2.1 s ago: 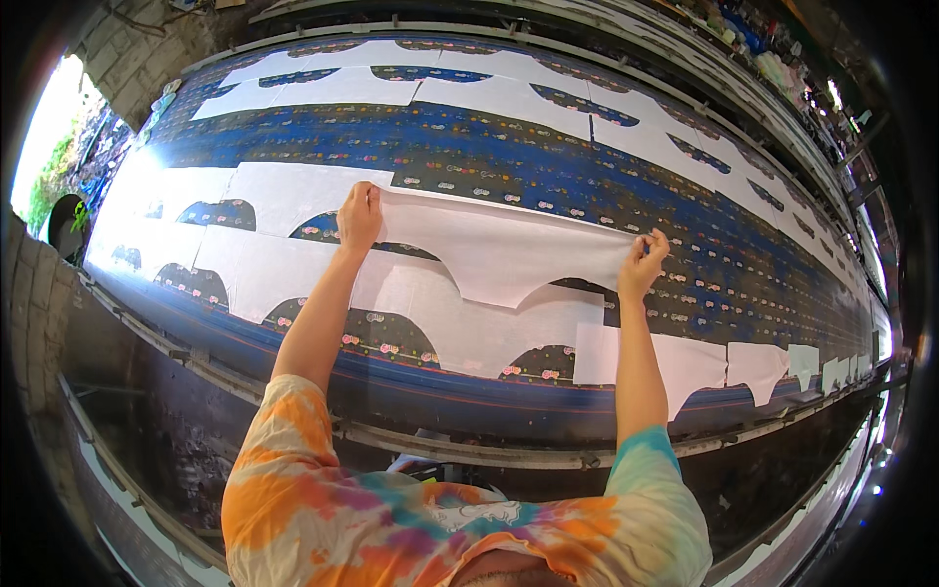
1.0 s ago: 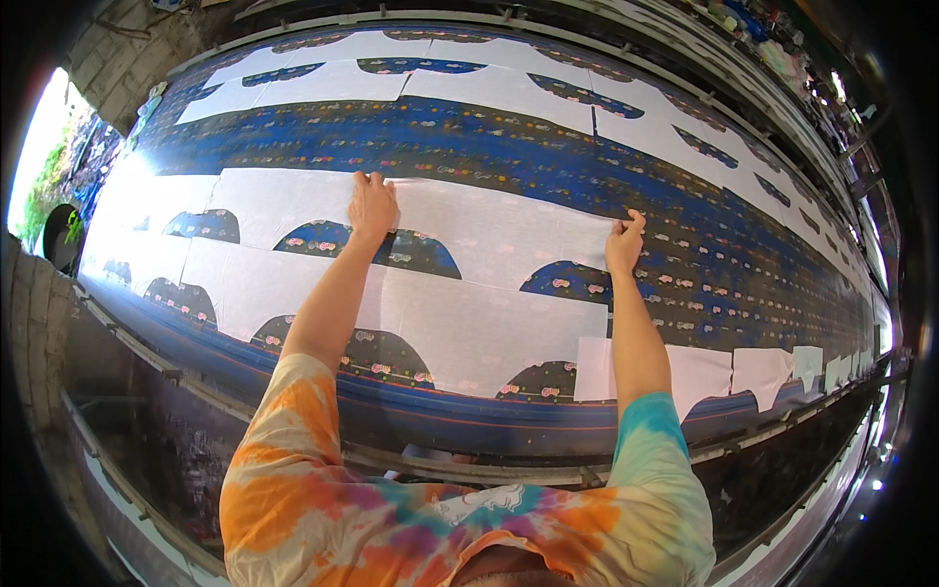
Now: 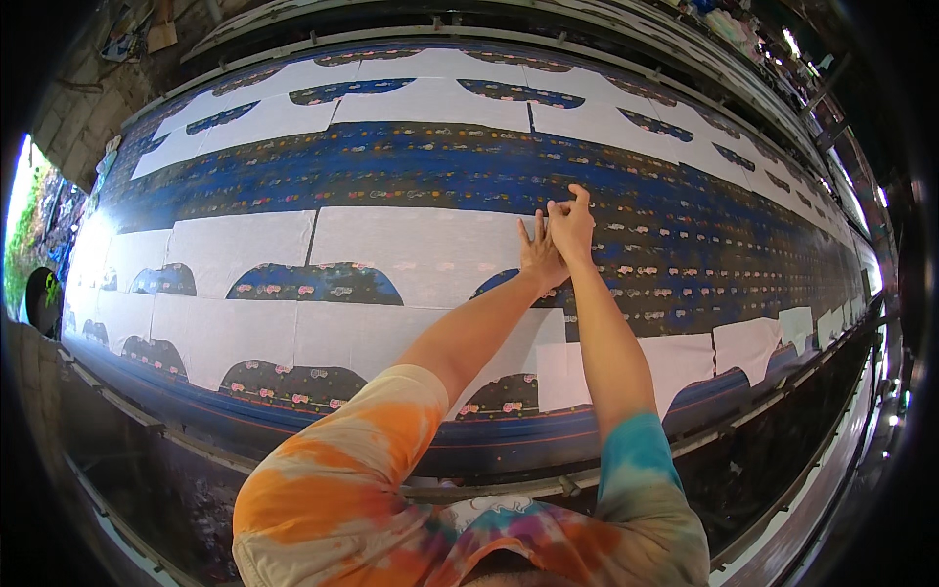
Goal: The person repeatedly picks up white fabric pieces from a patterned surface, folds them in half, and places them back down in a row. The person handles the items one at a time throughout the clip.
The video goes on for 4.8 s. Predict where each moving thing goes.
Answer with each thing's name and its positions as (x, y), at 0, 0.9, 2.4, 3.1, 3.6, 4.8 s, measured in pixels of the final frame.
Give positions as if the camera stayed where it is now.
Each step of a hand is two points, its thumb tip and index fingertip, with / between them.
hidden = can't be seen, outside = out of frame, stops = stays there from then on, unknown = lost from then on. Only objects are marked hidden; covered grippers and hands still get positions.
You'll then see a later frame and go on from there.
white fabric piece: (663, 364) (663, 364) (683, 429) (697, 436) (726, 439) (723, 399)
left hand: (572, 252)/(560, 217) (562, 341)/(562, 334) (611, 417)/(608, 409) (591, 433)/(602, 422) (601, 443)/(600, 434) (574, 337)/(569, 329)
right hand: (553, 205)/(573, 190) (653, 369)/(651, 369) (703, 380)/(707, 371) (700, 380)/(702, 379) (732, 400)/(734, 400) (720, 334)/(719, 329)

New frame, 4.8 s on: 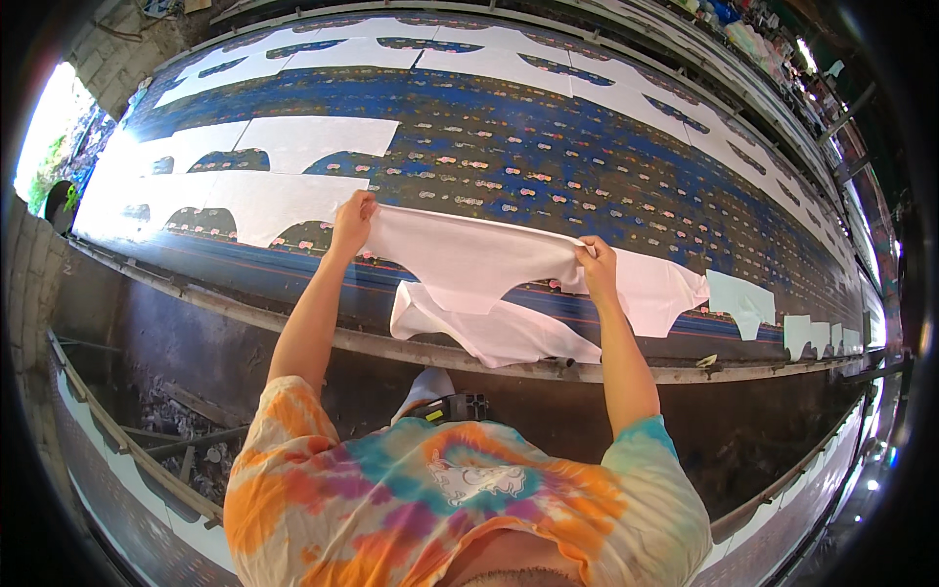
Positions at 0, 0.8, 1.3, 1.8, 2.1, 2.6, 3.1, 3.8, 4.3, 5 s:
white fabric piece: (469, 255) (475, 227) (469, 224) (475, 228) (469, 217) (480, 220) (484, 245) stops
white fabric piece: (496, 332) (496, 332) (496, 332) (496, 332) (496, 332) (496, 332) (495, 325) (538, 290) (497, 313) (496, 322)
left hand: (374, 203)/(372, 197) (394, 183)/(389, 178) (359, 171)/(354, 164) (421, 206)/(400, 182) (529, 224)/(513, 195) (556, 243)/(557, 214) (433, 296)/(439, 290) (513, 227)/(515, 214) (473, 306)/(462, 289) (475, 322)/(468, 307)
right hand: (574, 248)/(574, 244) (577, 226)/(576, 219) (576, 218)/(577, 219) (575, 217)/(575, 218) (580, 213)/(580, 222) (581, 262)/(581, 268) (559, 334)/(567, 328) (503, 401)/(490, 376) (546, 284)/(544, 279) (560, 260)/(562, 257)

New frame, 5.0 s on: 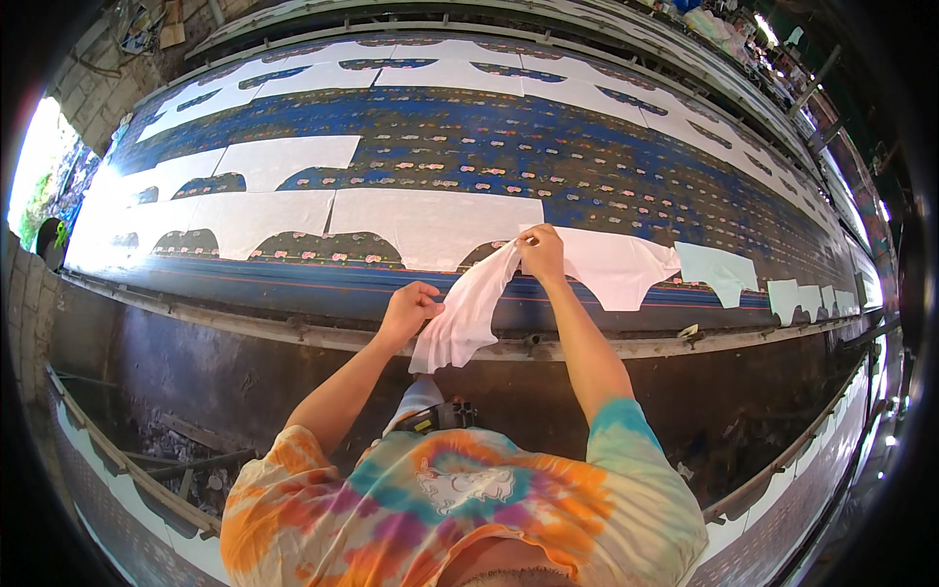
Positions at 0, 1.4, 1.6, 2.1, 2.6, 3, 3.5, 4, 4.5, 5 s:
white fabric piece: (467, 311) (584, 336) (589, 334) (525, 272) (456, 260) (441, 213) (448, 173) (447, 168) stops
left hand: (441, 307)/(435, 295) (507, 302)/(504, 300) (488, 287)/(488, 285) (378, 233)/(381, 223) (317, 227)/(321, 228) (340, 170)/(335, 173) (366, 136)/(360, 143) (371, 133)/(365, 138) (399, 149)/(380, 134) (543, 172)/(537, 149)
right hand: (520, 241)/(521, 238) (680, 344)/(685, 342) (704, 342)/(708, 342) (643, 289)/(645, 289) (594, 237)/(593, 231) (557, 172)/(560, 170) (540, 142)/(546, 139) (535, 140)/(544, 137) (536, 146)/(543, 135) (523, 131)/(533, 124)

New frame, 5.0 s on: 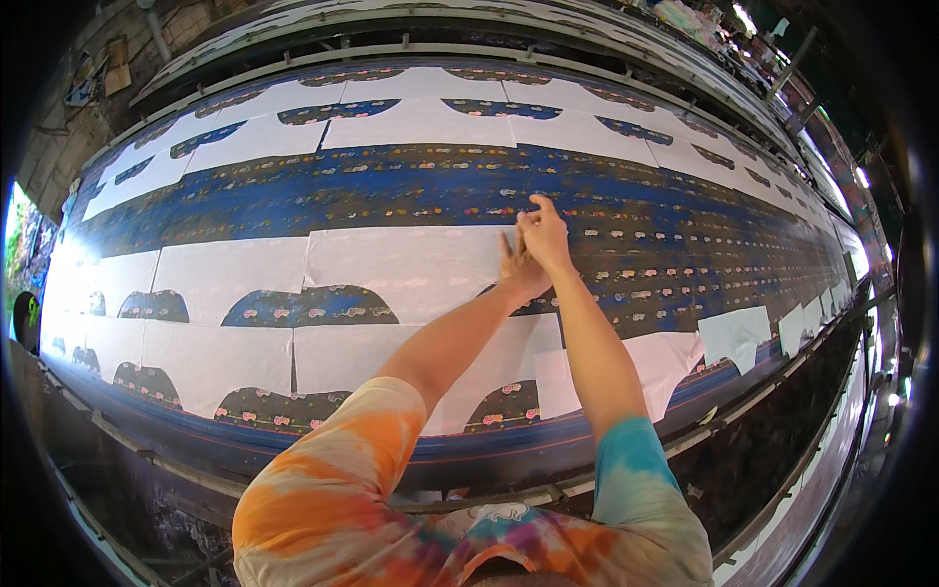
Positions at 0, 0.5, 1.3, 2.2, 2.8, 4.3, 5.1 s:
white fabric piece: (423, 269) (442, 261) (423, 265) stops
white fabric piece: (656, 367) (656, 367) (656, 367) (656, 367) (656, 367) (649, 399) (657, 425)
left hand: (551, 263)/(540, 230) (435, 269)/(406, 246) (361, 321)/(354, 303) (301, 281)/(293, 268) (356, 275)/(352, 265) (656, 423)/(653, 413) (602, 421)/(600, 409)
right hand: (524, 214)/(535, 200) (583, 312)/(585, 309) (507, 343)/(509, 335) (316, 318)/(318, 284) (497, 311)/(502, 292) (657, 344)/(657, 338) (691, 394)/(694, 380)

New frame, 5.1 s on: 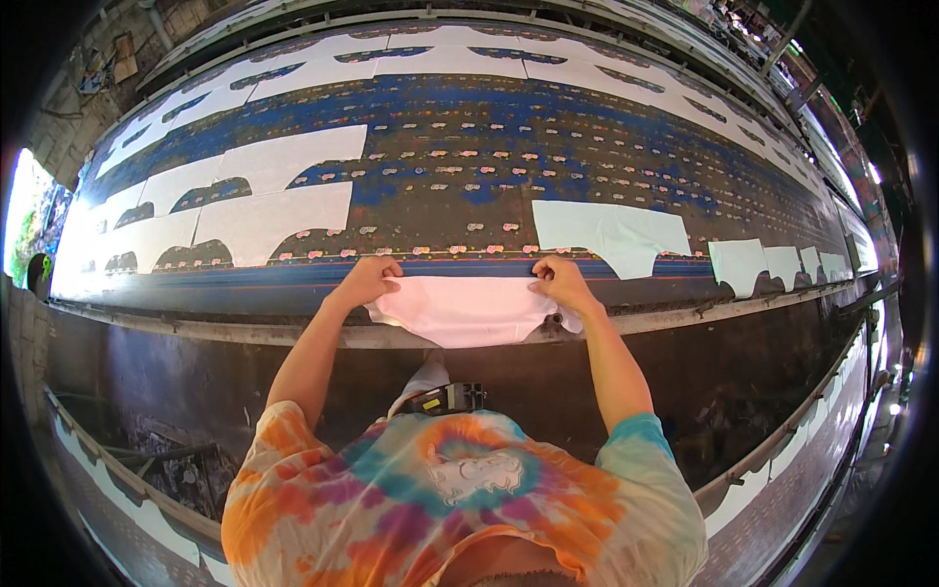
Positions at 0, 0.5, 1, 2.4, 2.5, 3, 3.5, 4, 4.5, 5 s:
white fabric piece: (469, 308) (467, 305) (477, 307) (449, 220) (449, 215) (450, 201) (450, 200) (449, 193) stops
left hand: (398, 288)/(397, 276) (377, 277)/(382, 272) (385, 320)/(391, 308) (366, 193)/(355, 196) (366, 189)/(355, 193) (368, 183)/(357, 184) (372, 184)/(359, 183) (389, 208)/(383, 190) (552, 215)/(536, 187) (491, 221)/(484, 196)
right hand: (533, 289)/(538, 273) (533, 288)/(536, 281) (558, 299)/(564, 296) (540, 195)/(545, 200) (539, 192)/(543, 196) (539, 188)/(543, 192) (535, 189)/(544, 194) (537, 186)/(544, 193) (538, 170)/(538, 179) (538, 263)/(549, 268)

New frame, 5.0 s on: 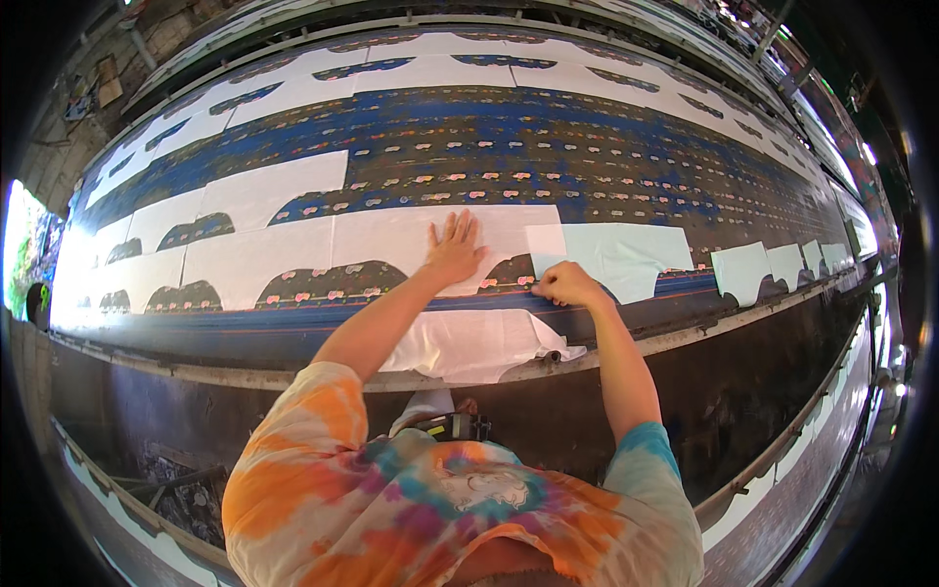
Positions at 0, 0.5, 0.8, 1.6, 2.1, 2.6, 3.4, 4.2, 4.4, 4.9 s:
white fabric piece: (472, 343) (463, 346) (471, 343) (438, 320) (441, 328) (463, 318) (468, 272) (444, 169) stops
left hand: (483, 248)/(474, 221) (381, 320)/(385, 315) (392, 312)/(393, 310) (407, 276)/(404, 269) (404, 324)/(397, 321) (435, 333)/(426, 327) (322, 244)/(327, 246) (353, 150)/(347, 158) (357, 150)/(350, 160) (405, 172)/(396, 160)
right hand: (534, 292)/(545, 296) (533, 314)/(540, 310) (540, 293)/(537, 292) (425, 352)/(419, 340) (464, 243)/(473, 231) (514, 187)/(514, 181) (620, 200)/(621, 197) (544, 137)/(547, 138) (542, 139)/(546, 139) (540, 148)/(546, 140)

